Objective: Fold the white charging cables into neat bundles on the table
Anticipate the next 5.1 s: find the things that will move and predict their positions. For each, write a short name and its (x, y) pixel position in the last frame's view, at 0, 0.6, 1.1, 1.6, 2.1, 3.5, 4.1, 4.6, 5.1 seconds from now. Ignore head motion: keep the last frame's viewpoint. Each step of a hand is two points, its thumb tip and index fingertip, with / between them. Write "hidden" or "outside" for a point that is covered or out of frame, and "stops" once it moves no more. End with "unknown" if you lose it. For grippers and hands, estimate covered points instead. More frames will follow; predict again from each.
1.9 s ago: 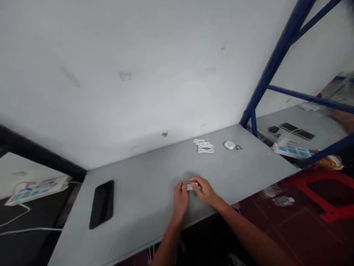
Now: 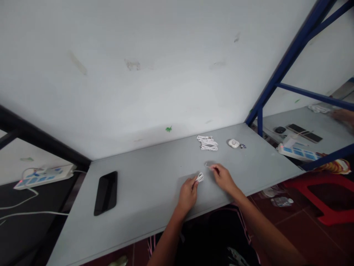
white charging cable: (199, 179) (196, 177) (197, 178) (195, 179) (191, 180) (190, 174) stops
thin white twist tie: (207, 165) (196, 174) hidden hidden hidden hidden hidden hidden hidden
left hand: (197, 182)/(199, 178) (196, 184)/(197, 179) (196, 184)/(197, 180) (193, 181)/(196, 181) (191, 183)/(190, 183) (191, 173)/(190, 180) (194, 178)/(193, 179) (191, 175)/(187, 181) (191, 174)/(189, 179)
right hand: (213, 168)/(210, 169) (199, 177)/(198, 179) (201, 181)/(197, 180) (198, 182)/(195, 182) (196, 184)/(190, 183) (197, 180)/(194, 180) (195, 177)/(195, 179) (195, 180)/(194, 185) (194, 181)/(190, 180)

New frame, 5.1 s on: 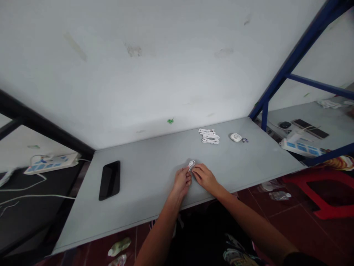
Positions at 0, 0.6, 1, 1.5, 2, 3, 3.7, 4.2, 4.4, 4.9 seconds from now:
white charging cable: (190, 166) (193, 167) (181, 171) (184, 173) (188, 173) (190, 172) (187, 169) (188, 175) (184, 172) (183, 172)
thin white twist tie: hidden hidden (216, 155) (224, 152) stops
left hand: (191, 165)/(189, 170) (192, 168)/(189, 171) (179, 171)/(176, 174) (183, 172)/(183, 172) (187, 174)/(187, 171) (190, 175)/(187, 169) (192, 179)/(191, 177) (185, 175)/(185, 174) (172, 173)/(172, 170) (158, 173)/(156, 171)
right hand: (194, 172)/(190, 172) (197, 170)/(194, 172) (219, 158)/(218, 159) (193, 172)/(190, 171) (188, 172)/(187, 173) (189, 173)/(187, 175) (186, 175)/(187, 176) (193, 180)/(194, 182) (202, 177)/(205, 179) (216, 163)/(217, 165)

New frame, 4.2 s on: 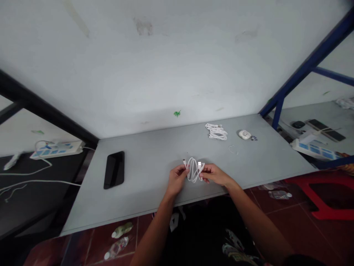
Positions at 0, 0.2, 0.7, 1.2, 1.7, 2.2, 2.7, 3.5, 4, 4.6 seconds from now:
white charging cable: (193, 170) (190, 166) (188, 167) (181, 170) (187, 173) (189, 168) (188, 172) (188, 157) (193, 166) (187, 162)
left hand: (190, 170)/(190, 168) (177, 166)/(177, 163) (163, 166)/(160, 164) (102, 178)/(97, 180) (117, 174)/(119, 173) (156, 176)/(158, 171) (175, 179)/(181, 169) (137, 178)/(138, 177) (114, 180)/(120, 179) (138, 160)/(139, 160)
right hand: (199, 175)/(200, 177) (208, 173)/(211, 175) (223, 160)/(223, 161) (250, 153)/(253, 157) (251, 155)/(251, 156) (224, 164)/(221, 161) (208, 188)/(207, 168) (242, 158)/(240, 160) (246, 157)/(243, 159) (215, 164)/(215, 155)

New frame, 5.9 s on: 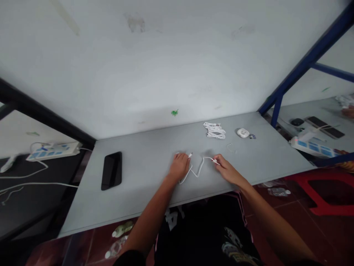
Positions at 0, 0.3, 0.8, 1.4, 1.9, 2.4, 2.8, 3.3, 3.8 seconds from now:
white charging cable: (195, 168) (194, 169) (193, 172) (194, 165) (189, 175) (180, 173) (185, 173) (196, 179) (182, 173)
left hand: (189, 159)/(189, 161) (185, 156)/(186, 160) (185, 156)/(185, 161) (184, 158)/(185, 161) (176, 153)/(179, 159) (171, 151)/(174, 156) (189, 163)/(187, 167) (190, 164)/(193, 170) (173, 155)/(178, 156)
right hand: (213, 163)/(212, 162) (215, 160)/(213, 165) (198, 178)/(200, 168) (201, 174)/(200, 165) (198, 159)/(196, 166) (193, 188)/(193, 187) (178, 183)/(188, 182) (201, 147)/(203, 151) (192, 191)/(193, 183)

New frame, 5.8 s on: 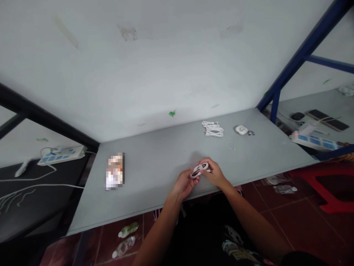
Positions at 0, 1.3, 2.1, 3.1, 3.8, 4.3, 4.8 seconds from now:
white charging cable: (200, 170) (196, 164) (198, 165) (192, 164) (191, 165) (189, 165) (191, 163)
thin white twist tie: (230, 146) (217, 150) hidden hidden hidden hidden hidden
left hand: (196, 168)/(199, 170) (193, 166)/(196, 171) (196, 172)/(195, 166) (193, 162)/(190, 169) (190, 162)/(188, 170) (190, 161)/(188, 168) (189, 160)/(191, 168)
right hand: (200, 171)/(200, 166) (220, 155)/(218, 156) (195, 171)/(201, 176) (195, 168)/(193, 170) (194, 166)/(193, 169) (192, 170)/(187, 170) (192, 171)/(186, 171)

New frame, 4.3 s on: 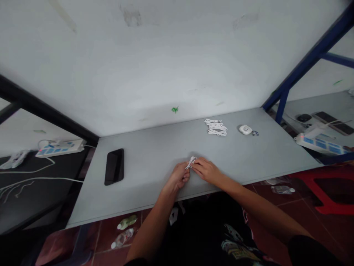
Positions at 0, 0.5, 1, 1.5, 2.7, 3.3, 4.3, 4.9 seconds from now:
white charging cable: (190, 163) (192, 161) (195, 159) (192, 159) (196, 160) (204, 164) (221, 135) (221, 135)
left hand: (191, 159)/(189, 166) (190, 158)/(192, 166) (194, 160)/(197, 167) (193, 159)/(192, 167) (195, 162)/(194, 171) (200, 168)/(201, 167) (197, 168)/(200, 172) (198, 168)/(201, 172)
right hand: (193, 169)/(188, 168) (194, 170)/(187, 169) (196, 164)/(196, 165) (198, 162)/(198, 159) (198, 168)/(195, 168) (206, 164)/(206, 160) (212, 146)/(211, 139) (210, 166)/(208, 159)

